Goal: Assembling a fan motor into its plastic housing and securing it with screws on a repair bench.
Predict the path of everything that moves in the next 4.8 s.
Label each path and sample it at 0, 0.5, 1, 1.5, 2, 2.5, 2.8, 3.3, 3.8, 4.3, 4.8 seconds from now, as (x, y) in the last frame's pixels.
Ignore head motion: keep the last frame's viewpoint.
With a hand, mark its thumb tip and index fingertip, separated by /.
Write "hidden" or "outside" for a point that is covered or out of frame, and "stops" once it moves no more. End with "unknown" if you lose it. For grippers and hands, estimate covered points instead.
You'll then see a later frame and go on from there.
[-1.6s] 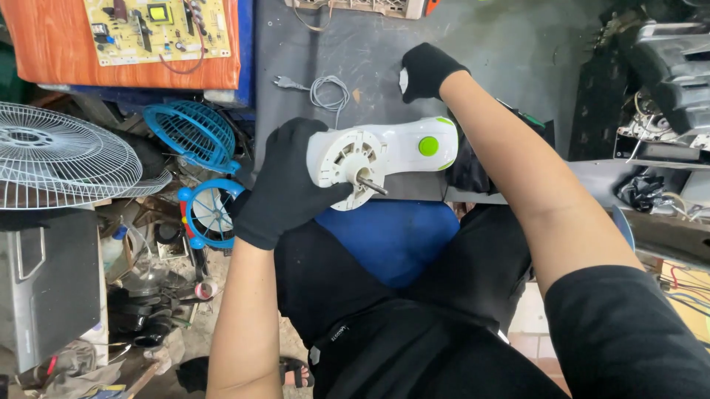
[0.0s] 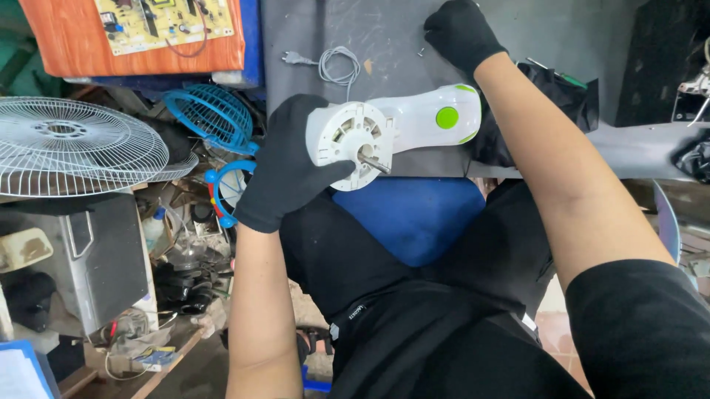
white fan body with motor housing: (372, 139) (372, 134) (372, 131) (360, 135) (351, 131) (353, 134) (349, 123) (352, 126) (350, 129) (351, 131) (356, 131)
small metal screw: hidden hidden hidden (388, 116) (386, 120) (383, 124) (369, 114) hidden hidden hidden hidden
left hand: (351, 166)/(327, 108) (353, 165)/(330, 106) (350, 162)/(329, 103) (346, 164)/(326, 100) (347, 155)/(328, 95) (339, 163)/(322, 97) (335, 148)/(320, 83) (346, 150)/(329, 86) (349, 153)/(332, 90) stops

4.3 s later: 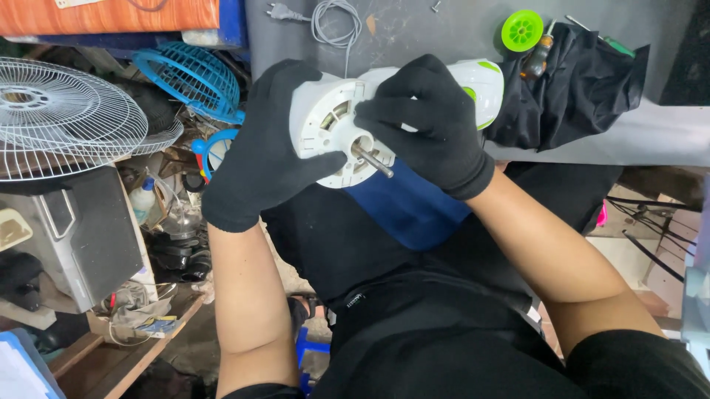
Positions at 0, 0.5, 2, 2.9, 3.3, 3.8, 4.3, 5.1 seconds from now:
left hand: (341, 159)/(319, 78) (342, 158)/(320, 78) (340, 152)/(318, 74) (339, 152)/(322, 74) (340, 153)/(323, 77) (338, 165)/(321, 93) stops
right hand: (363, 114)/(364, 109) (391, 120)/(373, 111) (366, 118)/(361, 108) (364, 114)/(357, 104) (355, 104)/(374, 93) (356, 119)/(363, 106) (353, 111)/(372, 104) (375, 105)/(381, 104)

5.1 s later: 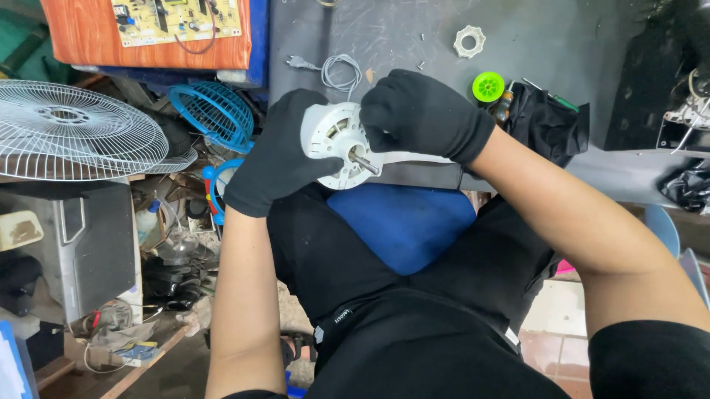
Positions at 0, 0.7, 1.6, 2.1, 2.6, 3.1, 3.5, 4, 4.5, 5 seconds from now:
white fan body with motor housing: (348, 144) (356, 111) (352, 99) (349, 99) (347, 103) (351, 105) (360, 108) (374, 115) (373, 121) (372, 123)
small metal screw: hidden (402, 100) (372, 99) (364, 90) hidden hidden hidden hidden hidden hidden
amber-handled screwdriver: (504, 105) (504, 105) (504, 105) (504, 105) (504, 105) (504, 105) (504, 105) (505, 103) (505, 101) (581, 87)
black cloth: (546, 124) (546, 124) (546, 124) (546, 124) (546, 124) (546, 124) (546, 124) (546, 124) (546, 124) (528, 127)
left hand: (337, 163)/(327, 106) (338, 126)/(322, 77) (340, 109)/(327, 60) (339, 108)/(323, 60) (341, 111)/(327, 63) (341, 112)/(328, 67) (339, 115)/(324, 68) stops
right hand: (368, 121)/(372, 120) (410, 99)/(405, 97) (374, 98)/(378, 98) (372, 89)/(366, 85) (359, 88)/(361, 88) (358, 100)/(369, 68) (375, 80)/(367, 68) (477, 53)/(473, 43) (496, 106)/(507, 97) (576, 78)/(587, 70)

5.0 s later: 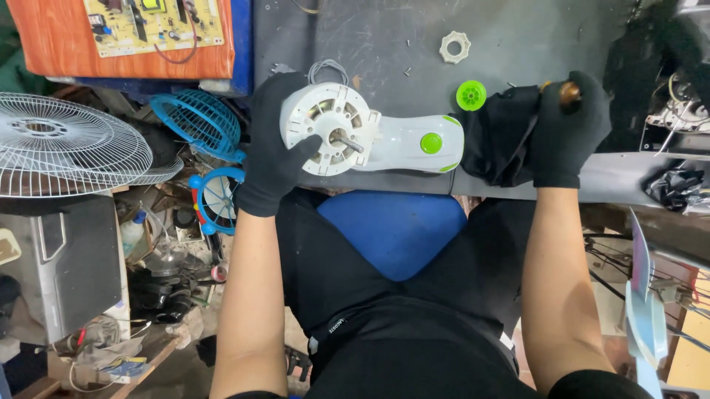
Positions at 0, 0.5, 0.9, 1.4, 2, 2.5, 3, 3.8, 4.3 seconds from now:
white fan body with motor housing: (355, 135) (350, 131) (338, 132) (334, 133) (332, 136) (332, 138) (335, 133) stops
amber-handled screwdriver: (564, 93) (494, 69) (380, 104) (357, 112) (343, 116) (341, 122) (340, 125) (352, 125) (351, 126)
black cloth: (513, 133) (533, 133) stops
right hand: (558, 84)/(568, 76) (509, 74)/(516, 48) (376, 112)/(386, 84) (368, 121)/(352, 102) (363, 129)/(340, 82) (363, 135)/(340, 87) (362, 124)/(341, 90) (356, 130)/(351, 98) (356, 132)/(353, 97)

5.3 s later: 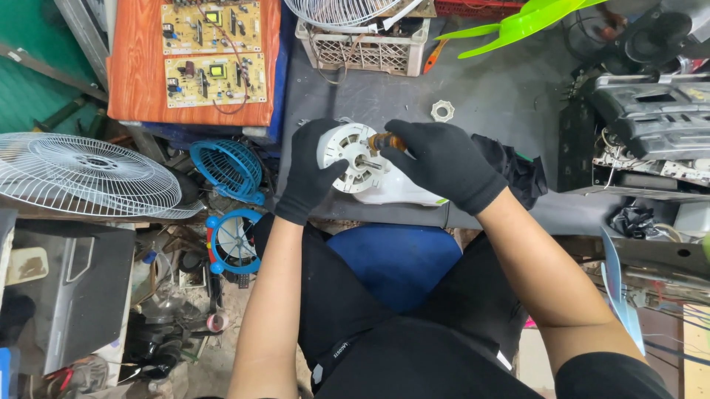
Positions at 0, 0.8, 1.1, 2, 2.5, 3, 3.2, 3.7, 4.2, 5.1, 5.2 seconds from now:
right hand: (384, 148)/(385, 126) (391, 152)/(370, 121) (384, 149)/(377, 123) (392, 155)/(382, 127) (391, 155)/(379, 128) (390, 156)/(380, 128) (386, 150)/(382, 127) (379, 154)/(383, 130) (389, 153)/(385, 125) (383, 154)/(383, 137) (381, 151)/(384, 134)

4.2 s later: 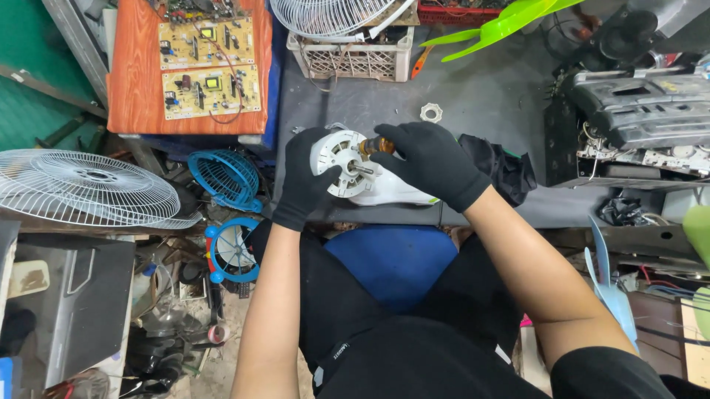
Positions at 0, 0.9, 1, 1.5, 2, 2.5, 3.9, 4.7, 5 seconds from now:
amber-handled screwdriver: (374, 145) (373, 147) (372, 146) (374, 147) (370, 155) (371, 150) (404, 161) (382, 155) (373, 156)
right hand: (377, 151)/(372, 124) (371, 152)/(371, 136) (369, 149)/(372, 133) (370, 156)/(375, 137) (369, 160)/(369, 139) (376, 161)/(369, 139) (407, 167)/(418, 147) (384, 165)/(387, 141) (378, 167)/(372, 148)

